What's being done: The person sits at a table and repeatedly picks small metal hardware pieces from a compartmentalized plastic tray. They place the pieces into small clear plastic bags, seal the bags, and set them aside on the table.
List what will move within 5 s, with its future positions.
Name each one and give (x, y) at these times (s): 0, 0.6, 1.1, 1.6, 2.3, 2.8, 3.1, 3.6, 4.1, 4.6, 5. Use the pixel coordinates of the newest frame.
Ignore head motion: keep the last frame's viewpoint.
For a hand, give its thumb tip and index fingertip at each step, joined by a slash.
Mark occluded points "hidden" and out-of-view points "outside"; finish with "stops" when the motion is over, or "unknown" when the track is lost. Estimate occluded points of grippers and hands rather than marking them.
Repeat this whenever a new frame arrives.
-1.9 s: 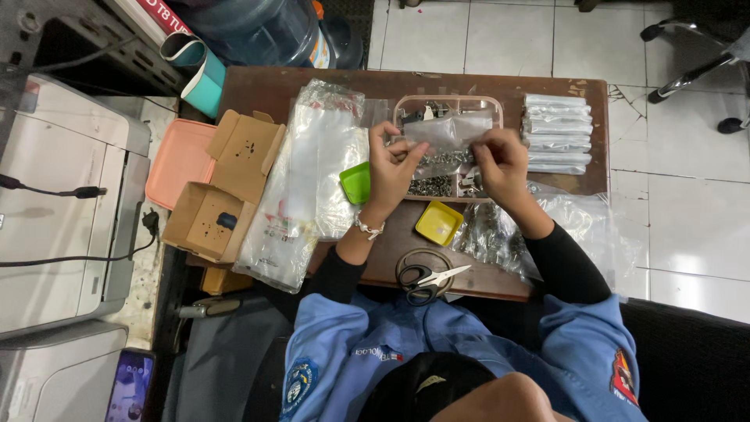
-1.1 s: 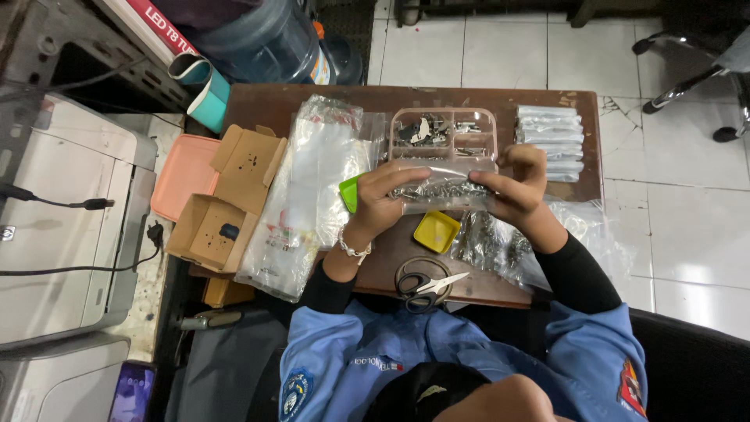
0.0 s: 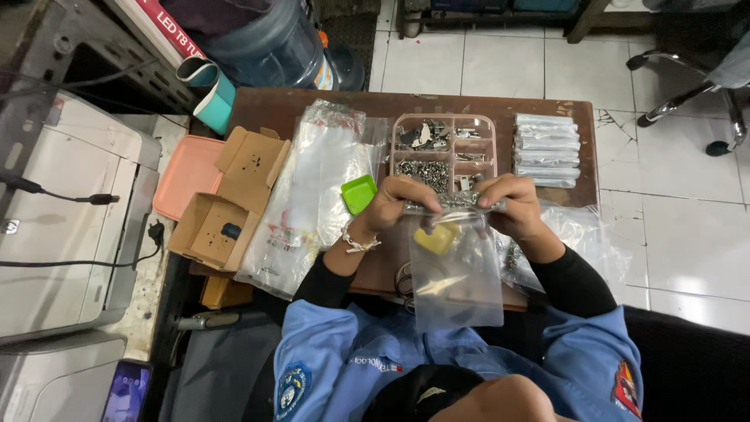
clear plastic bag of small metal hardware: (457, 223) (438, 180) (441, 172) (436, 179) (431, 179) (439, 180) (443, 188) (437, 179) (437, 179) (437, 189) (438, 180)
left hand: (426, 209)/(438, 211) (424, 181)/(418, 132) (422, 168)/(424, 158) (416, 177)/(425, 167) (418, 180)/(418, 167) (415, 173)/(421, 162) (414, 180)/(422, 175) (418, 181)/(415, 157) (414, 177)/(418, 166) (407, 173)/(425, 172) (417, 181)/(417, 168)
right hand: (491, 208)/(480, 210) (455, 181)/(451, 165) (461, 170)/(465, 161) (458, 175)/(457, 163) (457, 180)/(455, 173) (458, 171)/(458, 159) (460, 172)/(461, 162) (460, 177)/(461, 167) (456, 178)/(456, 167) (466, 180)/(460, 175) (458, 180)/(459, 164)

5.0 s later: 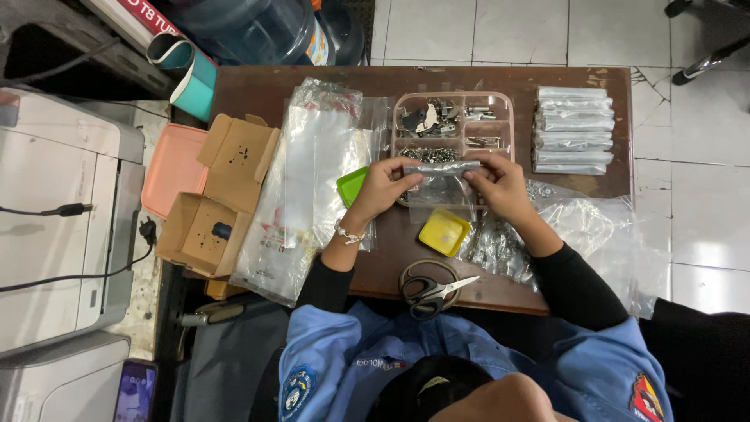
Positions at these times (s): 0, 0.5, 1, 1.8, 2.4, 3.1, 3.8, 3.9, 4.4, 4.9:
clear plastic bag of small metal hardware: (442, 175) (443, 176) (442, 180) (442, 175) (445, 180) (434, 187) (442, 185) (442, 185) (439, 186) (402, 150)
left hand: (417, 178)/(418, 162) (419, 176)/(428, 162) (425, 181)/(432, 172) (418, 179)/(421, 167) (423, 180)/(434, 176) (419, 182)/(433, 173) (425, 186)/(441, 173) (428, 187)/(441, 175) (428, 187)/(436, 177) (381, 153)/(387, 147)
right hand: (466, 175)/(466, 155) (473, 168)/(468, 154) (469, 180)/(467, 167) (461, 173)/(458, 158) (477, 173)/(468, 168) (461, 179)/(460, 179) (466, 183)/(458, 180) (463, 187)/(458, 182) (458, 186)/(457, 177) (503, 146)/(498, 141)

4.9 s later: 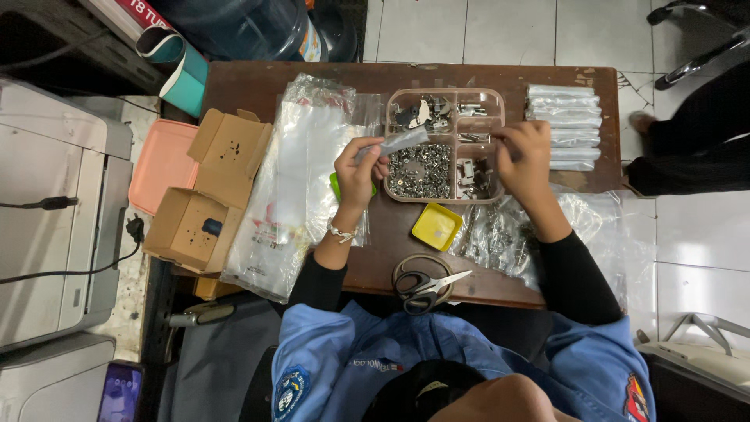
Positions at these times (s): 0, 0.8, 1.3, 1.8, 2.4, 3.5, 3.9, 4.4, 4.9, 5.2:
clear plastic bag of small metal hardware: (396, 143) (410, 157) (412, 156) (413, 159) (414, 161) (416, 162) (415, 162) (421, 164) (419, 167) (417, 170)
left hand: (376, 146)/(382, 140) (394, 156)/(400, 150) (394, 157)/(401, 151) (396, 158)/(402, 151) (399, 160)/(405, 154) (400, 161)/(407, 154) (400, 162)/(407, 155) (401, 163)/(409, 157) (401, 165)/(409, 161) (404, 168)/(411, 164)
right hand: (496, 140)/(492, 135) (462, 181)/(464, 178) (468, 181)/(473, 167) (463, 177)/(466, 173) (458, 177)/(464, 161) (465, 178)/(467, 184) (463, 175)/(467, 181) (459, 185)/(463, 181) (457, 197)/(462, 195) (451, 194)/(451, 188)

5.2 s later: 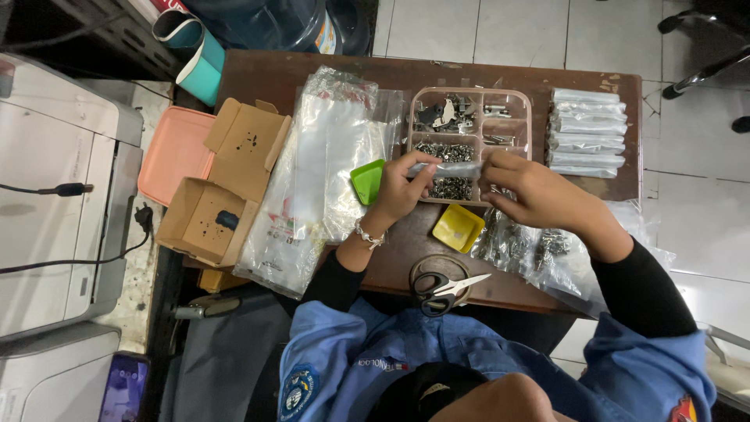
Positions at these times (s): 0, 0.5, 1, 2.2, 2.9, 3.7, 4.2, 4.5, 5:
clear plastic bag of small metal hardware: (448, 170) (446, 177) (445, 175) (468, 209) (617, 93) (585, 95) (593, 97) stops
clear plastic bag of small metal hardware: hidden hidden hidden (597, 241) (597, 241) (597, 241) (597, 241) (597, 241) (607, 254)
left hand: (433, 167)/(440, 163) (440, 174)/(445, 174) (439, 174)/(446, 173) (461, 209)/(465, 204) (453, 194)/(466, 175) (437, 173)/(450, 164) (417, 159)/(429, 156) (425, 163)/(435, 160) (433, 166)/(443, 161)
right hand: (483, 196)/(484, 190) (462, 182)/(464, 178) (460, 181)/(458, 178) (467, 219)/(469, 219) (653, 114)/(627, 94) (604, 92)/(593, 86) (595, 191)/(597, 189) (630, 219)/(621, 197) (620, 250)/(628, 244)

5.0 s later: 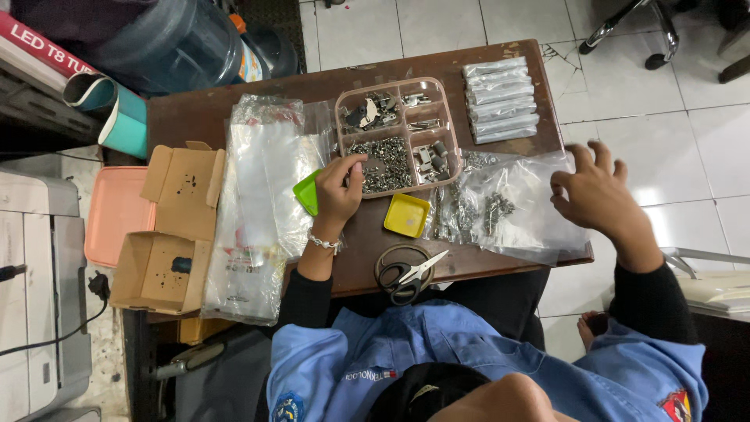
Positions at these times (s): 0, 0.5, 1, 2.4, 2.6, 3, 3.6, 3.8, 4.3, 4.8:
clear plastic bag of small metal hardware: (527, 204) (413, 148) (366, 123) (378, 154) (382, 163) (374, 180) (380, 201) (381, 204) (369, 166) (369, 158)
left hand: (358, 163)/(367, 157) (412, 161)/(416, 156) (370, 149)/(370, 133) (349, 155)/(359, 158) (352, 161)/(367, 160) (356, 181)/(361, 150) (360, 180)/(367, 159) (363, 186)/(370, 174) (359, 159)/(343, 114) (350, 148)/(350, 138)
right hand: (549, 199)/(556, 192) (423, 124)/(413, 108) (380, 138)/(379, 132) (416, 159)/(396, 141) (419, 151)/(404, 141) (412, 157)/(410, 150) (413, 161)/(416, 155) (423, 161)/(424, 157) (394, 148)/(396, 122) (402, 141)/(397, 125)

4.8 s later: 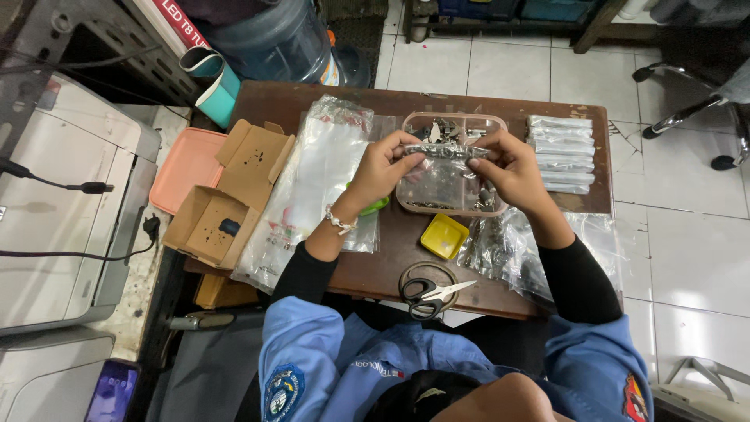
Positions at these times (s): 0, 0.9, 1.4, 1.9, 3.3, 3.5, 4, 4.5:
clear plastic bag of small metal hardware: (444, 164) (439, 177) (437, 168) (436, 169) (434, 170) (433, 169) (435, 174) (433, 177)
left hand: (422, 156)/(424, 148) (413, 164)/(421, 157) (415, 162)/(418, 149) (410, 158)/(419, 145) (417, 167)/(419, 140) (416, 167)/(418, 153) (415, 166)/(426, 150) (417, 173)/(423, 153)
right hand: (469, 163)/(469, 147) (473, 167)/(467, 161) (463, 164)/(465, 140) (467, 155)/(465, 154) (458, 170)/(460, 141) (458, 170)/(456, 156) (460, 163)/(458, 150) (458, 175)/(461, 159)

